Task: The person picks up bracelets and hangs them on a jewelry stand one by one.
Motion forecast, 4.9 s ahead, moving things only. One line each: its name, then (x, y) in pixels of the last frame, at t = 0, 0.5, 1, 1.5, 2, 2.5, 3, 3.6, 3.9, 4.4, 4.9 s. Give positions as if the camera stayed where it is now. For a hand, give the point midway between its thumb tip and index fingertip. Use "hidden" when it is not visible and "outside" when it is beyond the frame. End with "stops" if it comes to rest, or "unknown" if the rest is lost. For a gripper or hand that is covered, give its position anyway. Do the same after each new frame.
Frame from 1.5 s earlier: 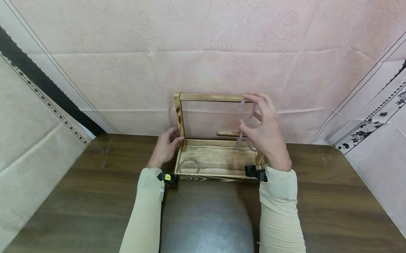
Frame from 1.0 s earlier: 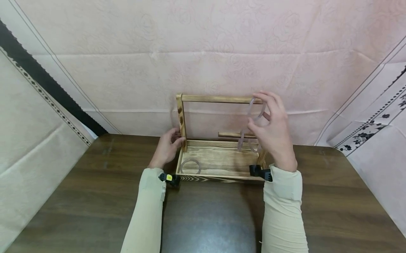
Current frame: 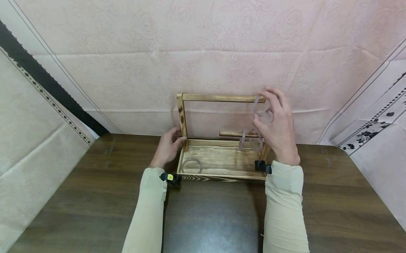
translucent pale pink bangle: (263, 106) (258, 107) (253, 106) (250, 106) (243, 107) (239, 106) (233, 107) (229, 107) (227, 108) (223, 108) (219, 109)
right hand: (256, 103) (253, 103) (249, 103) (245, 104) (239, 105) (235, 105) (230, 107) (225, 107) (224, 107) (219, 107) (213, 108)

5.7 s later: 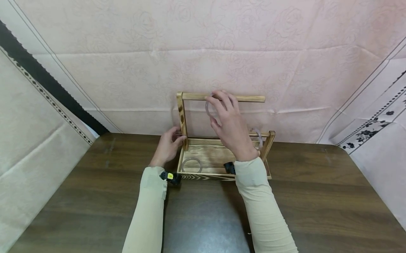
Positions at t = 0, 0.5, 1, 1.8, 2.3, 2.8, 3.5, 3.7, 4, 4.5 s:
translucent pale pink bangle: (213, 108) (207, 103) stops
right hand: (207, 109) (203, 109) (197, 112) (199, 114) (199, 122) (193, 141) (188, 154) (188, 156) (189, 158) (188, 160)

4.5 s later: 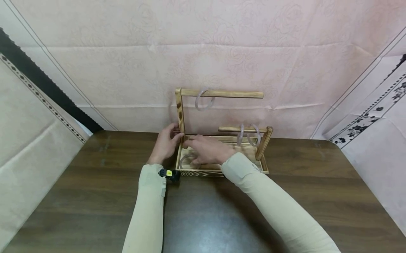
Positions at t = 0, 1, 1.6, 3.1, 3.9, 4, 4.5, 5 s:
translucent pale pink bangle: (190, 162) (189, 160) (188, 160) (190, 157) (192, 154) (192, 154) (194, 153) (195, 151)

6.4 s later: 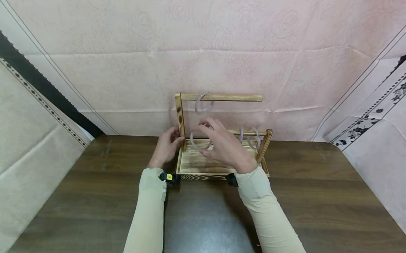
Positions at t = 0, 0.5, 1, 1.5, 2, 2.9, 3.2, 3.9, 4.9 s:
translucent pale pink bangle: (200, 139) (201, 137) (204, 133) (210, 130) (215, 127) (231, 118) (237, 114) (250, 109) (256, 104)
right hand: (195, 142) (195, 139) (199, 134) (204, 130) (208, 127) (225, 117) (230, 114) (243, 109) (251, 104)

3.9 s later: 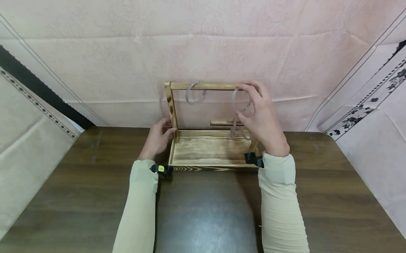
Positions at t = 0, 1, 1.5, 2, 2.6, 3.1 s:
translucent pale pink bangle: (242, 100) (249, 95) (246, 95) (240, 94) (230, 95) (226, 97)
right hand: (235, 100) (244, 95) (242, 95) (236, 95) (226, 95) (221, 96)

